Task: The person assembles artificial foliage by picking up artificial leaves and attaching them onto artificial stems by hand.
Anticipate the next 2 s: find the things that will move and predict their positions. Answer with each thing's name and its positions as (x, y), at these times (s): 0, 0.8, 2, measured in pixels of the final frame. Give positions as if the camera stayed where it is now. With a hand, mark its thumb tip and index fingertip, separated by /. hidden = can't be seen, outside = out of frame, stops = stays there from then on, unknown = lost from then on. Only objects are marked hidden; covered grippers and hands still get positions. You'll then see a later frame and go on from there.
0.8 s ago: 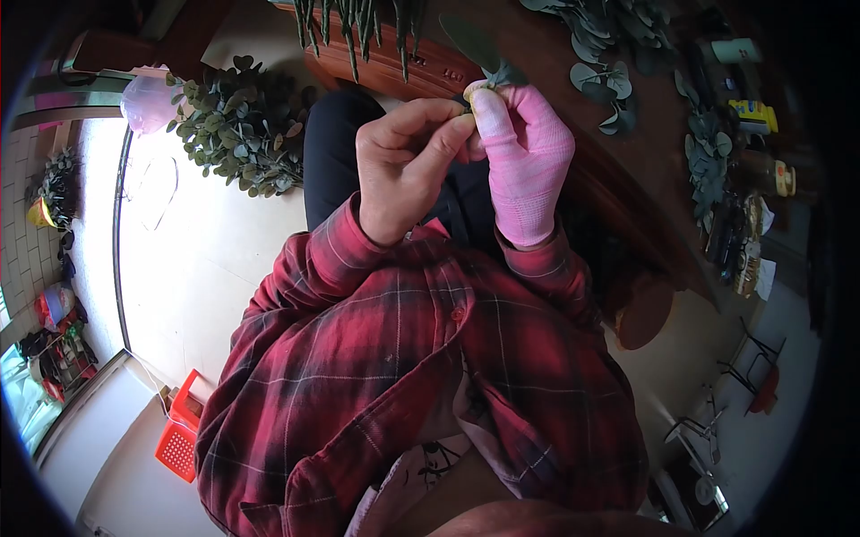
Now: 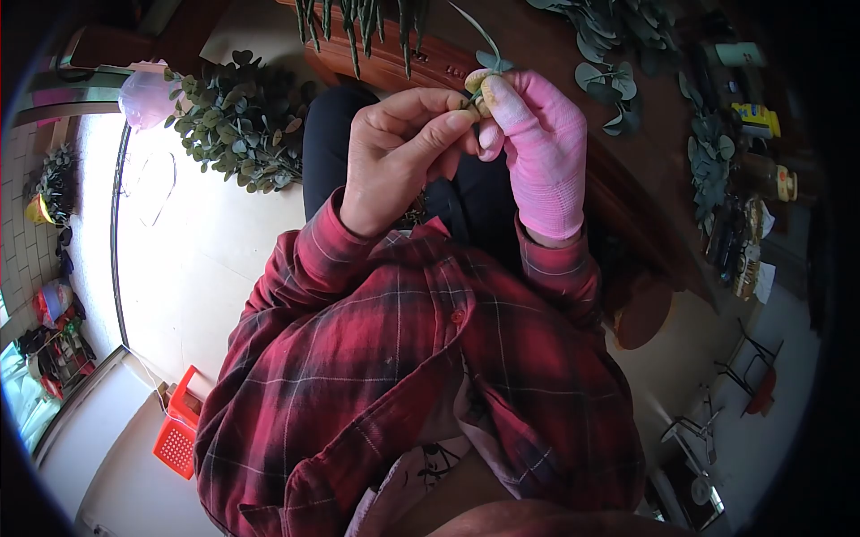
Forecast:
right hand: (492, 85)/(476, 86) (477, 95)/(481, 98) (477, 87)/(474, 98)

